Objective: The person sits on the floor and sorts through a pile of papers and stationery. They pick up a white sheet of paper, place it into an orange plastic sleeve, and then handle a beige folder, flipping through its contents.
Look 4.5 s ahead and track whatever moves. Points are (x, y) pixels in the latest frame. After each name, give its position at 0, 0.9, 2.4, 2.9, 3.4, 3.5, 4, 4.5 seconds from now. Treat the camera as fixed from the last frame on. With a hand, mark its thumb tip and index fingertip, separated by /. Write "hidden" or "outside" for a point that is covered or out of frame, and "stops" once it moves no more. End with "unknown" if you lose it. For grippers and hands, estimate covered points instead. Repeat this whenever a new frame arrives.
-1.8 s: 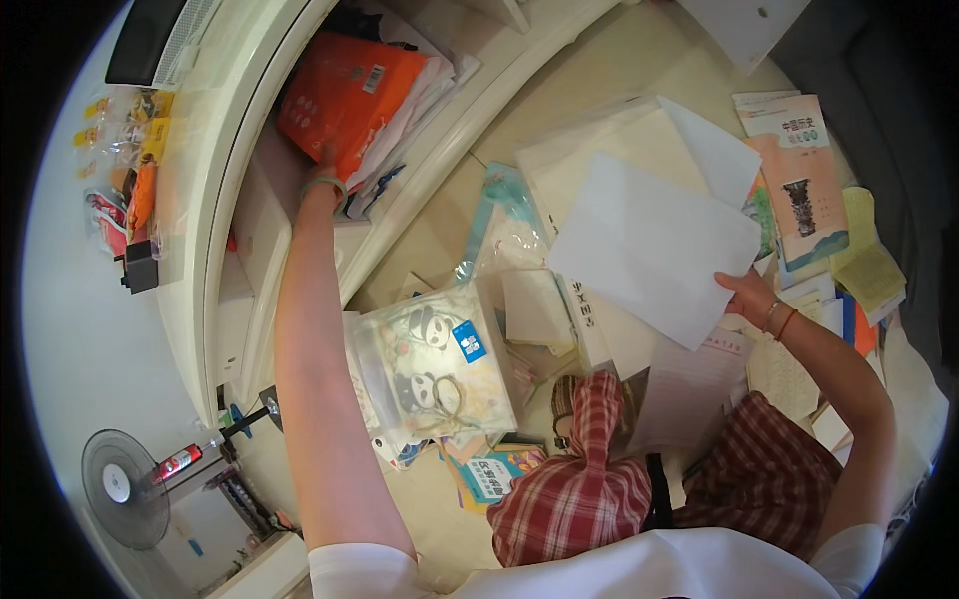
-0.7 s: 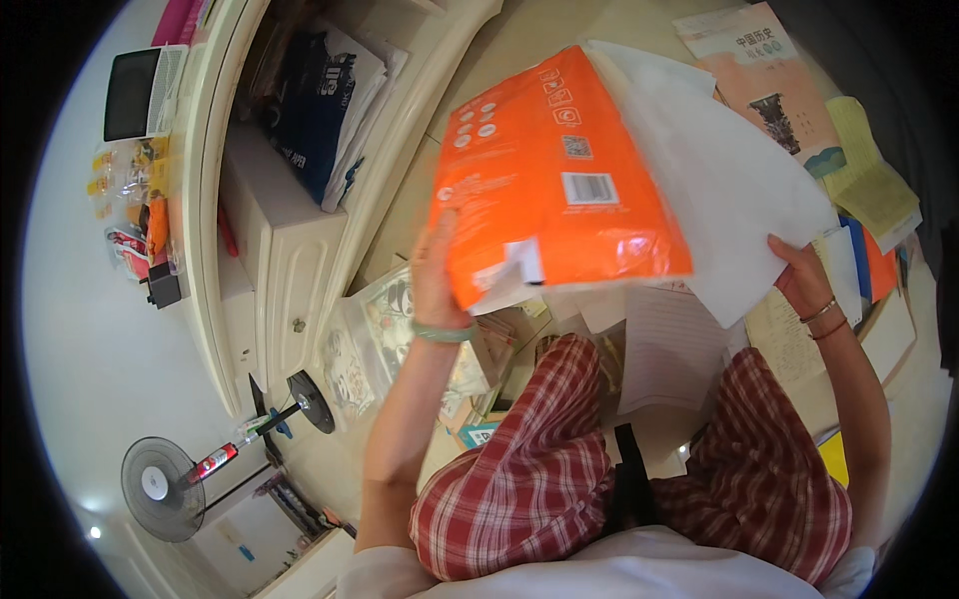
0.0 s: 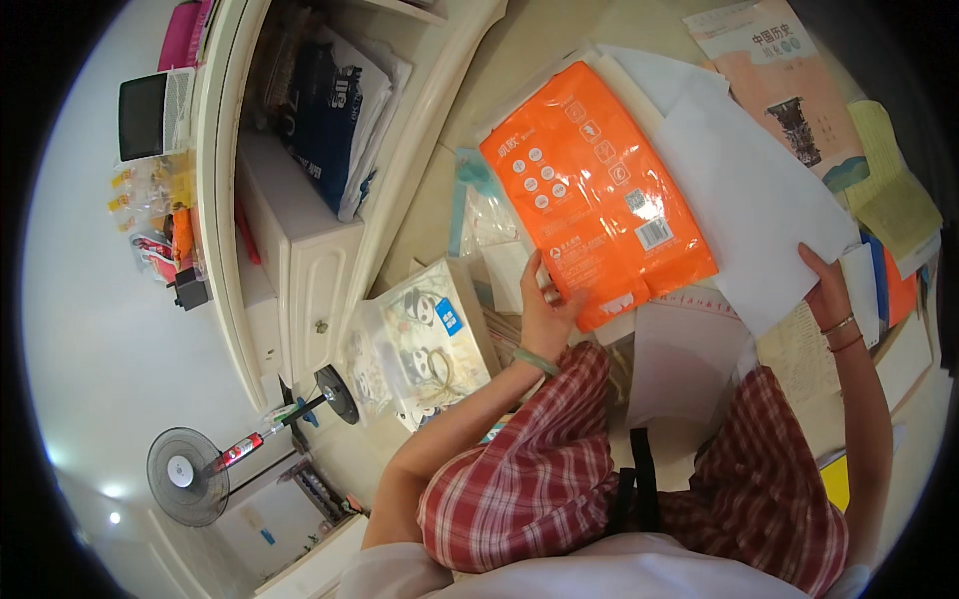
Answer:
left hand: (588, 287)/(554, 256) (631, 315)/(630, 301) (616, 296)/(640, 250) (621, 296)/(641, 255) (621, 299)/(640, 254) (622, 299)/(640, 254) (630, 297)/(648, 244) (634, 290)/(653, 241)

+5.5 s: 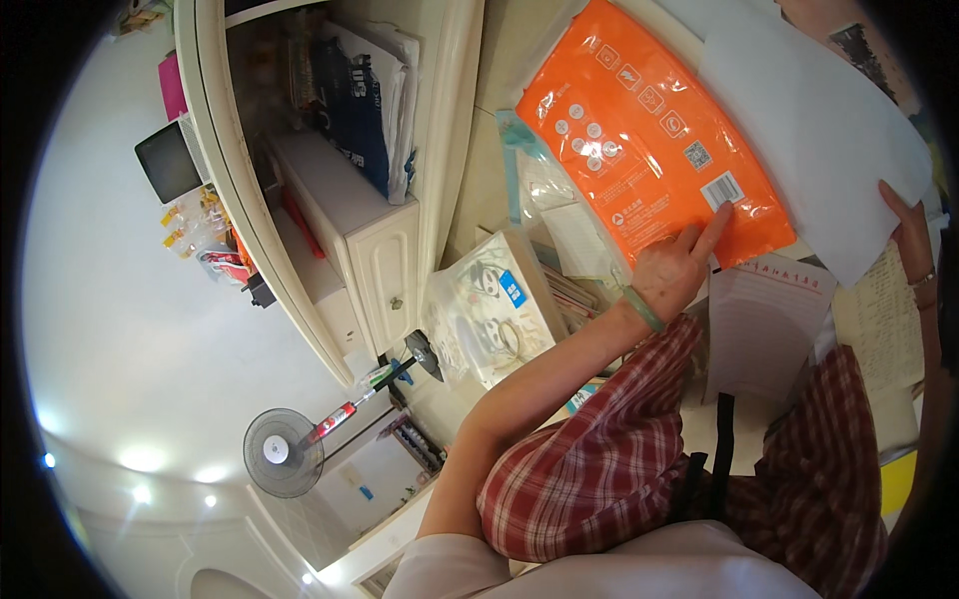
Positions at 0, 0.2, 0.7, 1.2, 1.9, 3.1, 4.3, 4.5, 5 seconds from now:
orange plastic paper package: (649, 135) (649, 135) (649, 135) (655, 151) (566, 67) stops
stack of white paper sheets: (812, 138) (812, 141) (808, 135) (823, 126) (701, 152) (662, 147) stops
left hand: (691, 258)/(720, 204) (692, 254)/(723, 200) (699, 255)/(723, 199) (676, 281)/(679, 230) (399, 133)/(393, 124) (311, 101)/(320, 109) (297, 104)/(301, 106) (290, 107)/(296, 109) (309, 156)/(309, 154)
right hand: (885, 181)/(882, 160) (884, 188)/(883, 164) (881, 181)/(877, 158) (896, 194)/(893, 177) (834, 162)/(824, 136) (567, 157)/(557, 131) (572, 154)/(556, 130) (570, 152)/(554, 131) (564, 152)/(556, 133)

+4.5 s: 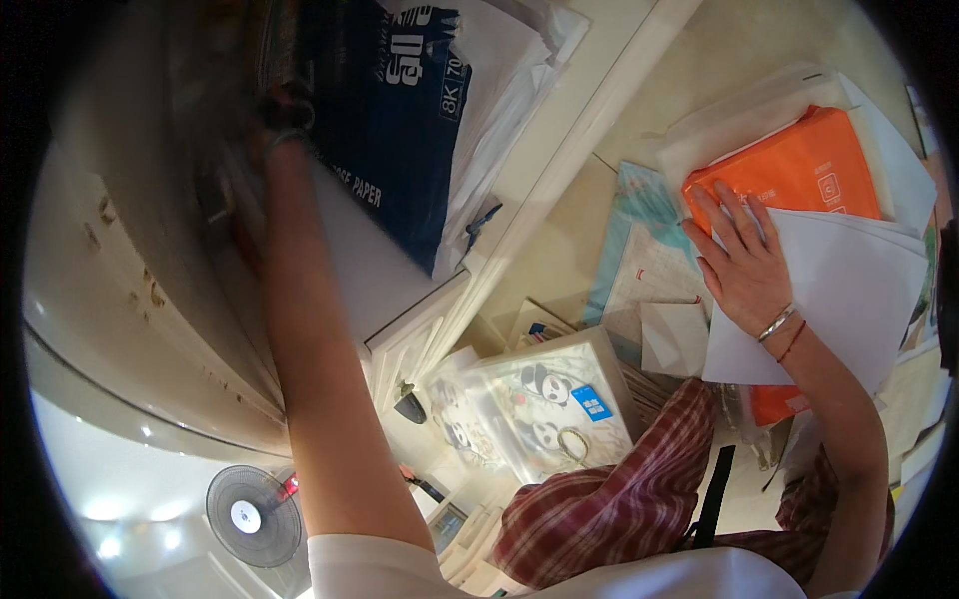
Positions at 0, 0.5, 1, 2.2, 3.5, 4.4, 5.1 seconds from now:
clear bag of colorful clay packets: hidden (286, 112) (318, 135) hidden hidden hidden hidden
left hand: (259, 90)/(265, 94) (292, 190)/(287, 178) (339, 190)/(301, 194) (896, 423)/(896, 393) (340, 87)/(329, 85) (341, 88)/(328, 84) (287, 86)/(293, 87)
right hand: (707, 260)/(696, 227) (703, 259)/(698, 230) (735, 282)/(722, 238) unknown

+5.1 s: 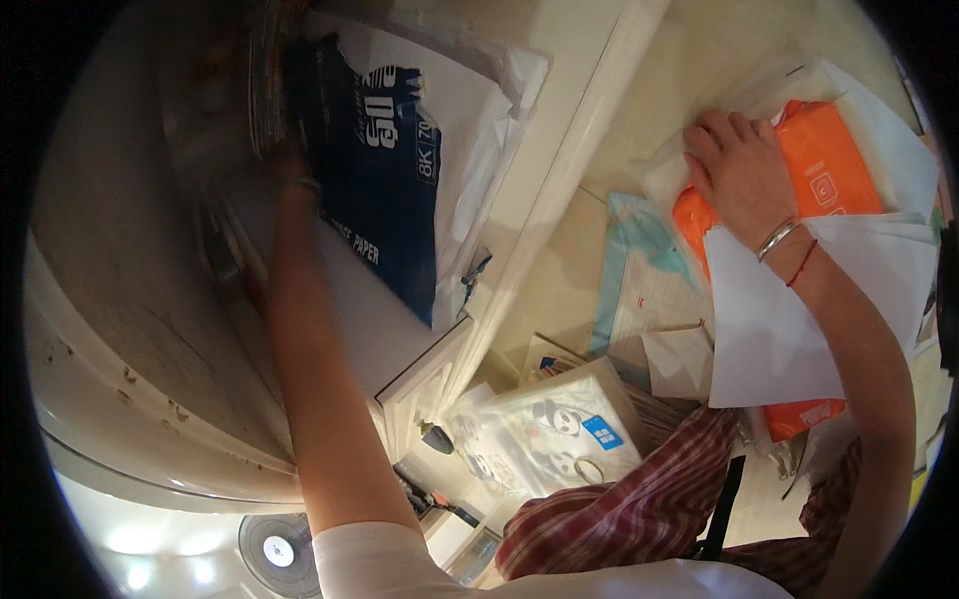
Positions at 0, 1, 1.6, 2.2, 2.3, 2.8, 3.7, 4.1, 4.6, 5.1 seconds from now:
left hand: (284, 136)/(291, 136) (307, 126)/(299, 125) (324, 129)/(316, 121) (321, 132)/(311, 123) (322, 132)/(310, 121) (324, 136)/(314, 126) (486, 166)/(432, 126) (492, 171)/(439, 129) (488, 159)/(446, 127) (485, 139)/(443, 107)

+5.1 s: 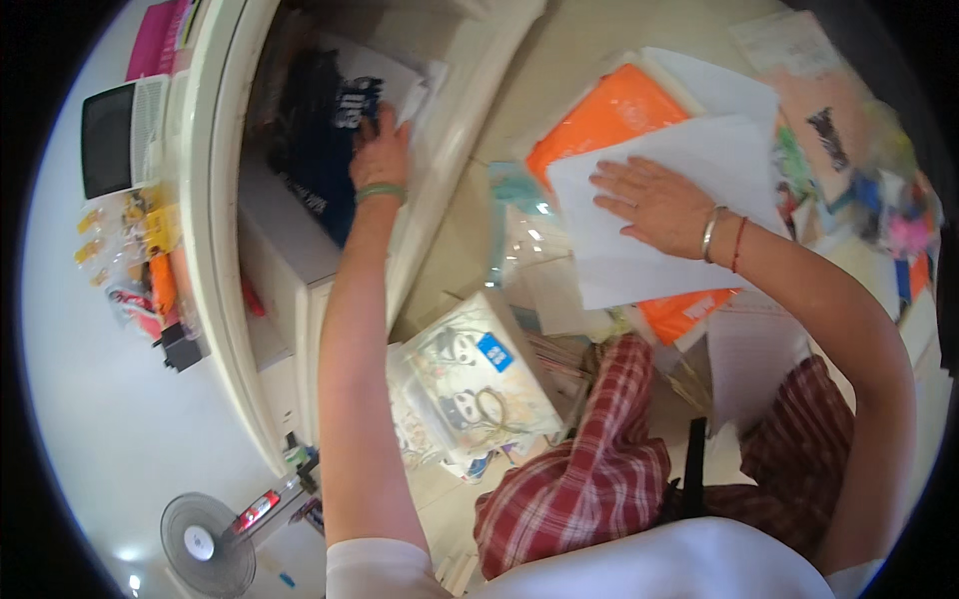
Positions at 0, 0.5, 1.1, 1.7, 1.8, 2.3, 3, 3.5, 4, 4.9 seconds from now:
orange plastic paper package: (617, 123) (617, 123) (617, 123) (617, 123) (617, 123) (645, 179) (752, 185) stops
stack of white paper sheets: (667, 210) (667, 210) (684, 219) (749, 341) (750, 320) (799, 264) (767, 288) (750, 272) (741, 279) (749, 293)
clear bag of colorful clay packets: (887, 187) (887, 187) (887, 187) (887, 187) (887, 187) (887, 187) (887, 187) (897, 193) (872, 246) (914, 286)
left hand: (408, 127)/(385, 105) (594, 229)/(544, 197) (630, 269)/(618, 244) (678, 342)/(685, 329) (666, 311)/(665, 296) (672, 290)/(684, 238) (731, 273)/(725, 258) (727, 294)/(710, 258) (717, 298)/(702, 264) (739, 301)/(729, 269)
right hand: (632, 231)/(610, 202) (784, 234)/(781, 205) (769, 244)/(771, 215) (807, 365)/(800, 339) (810, 351)/(809, 327) (839, 320)/(835, 299) (787, 359)/(784, 326) (893, 226)/(877, 222) (873, 304)/(876, 293) (833, 303)/(809, 284)

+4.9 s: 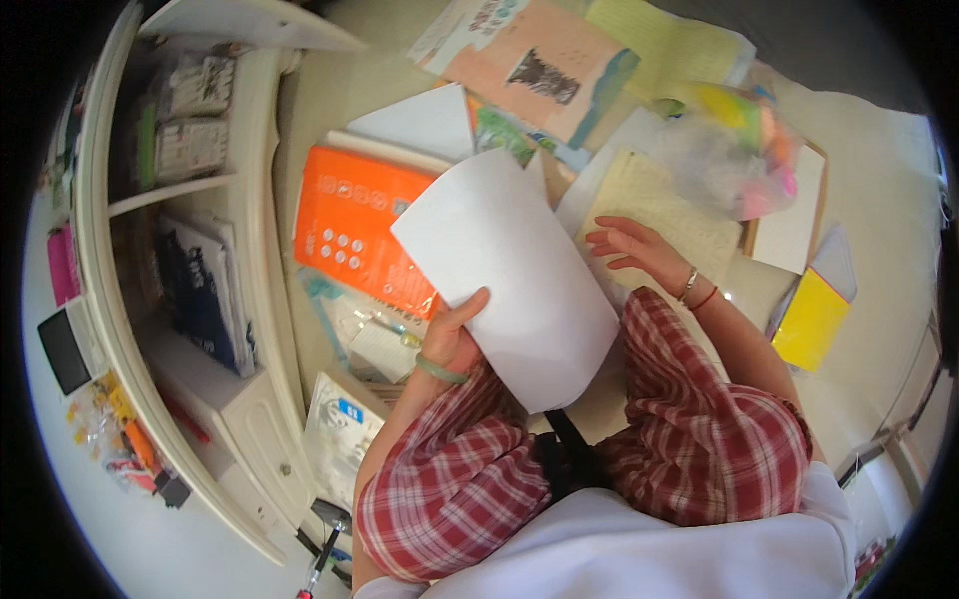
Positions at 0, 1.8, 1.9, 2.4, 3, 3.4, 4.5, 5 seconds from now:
stack of white paper sheets: (506, 277) (528, 227) (529, 257) (475, 231) (518, 203) (581, 257) (589, 219) (565, 248)
left hand: (484, 294)/(480, 267) (489, 279)/(485, 251) (491, 279)/(486, 249) (485, 259)/(479, 248) (473, 264)/(462, 241) (495, 285)/(467, 244) (507, 246)/(512, 227) (495, 280)/(488, 245)
right hand: (617, 232)/(599, 225) (593, 251)/(577, 214) (590, 248)/(571, 211) (570, 300)/(549, 225) (614, 251)/(608, 227) (627, 237)/(614, 220) (697, 236)/(690, 196) (653, 230)/(656, 193)

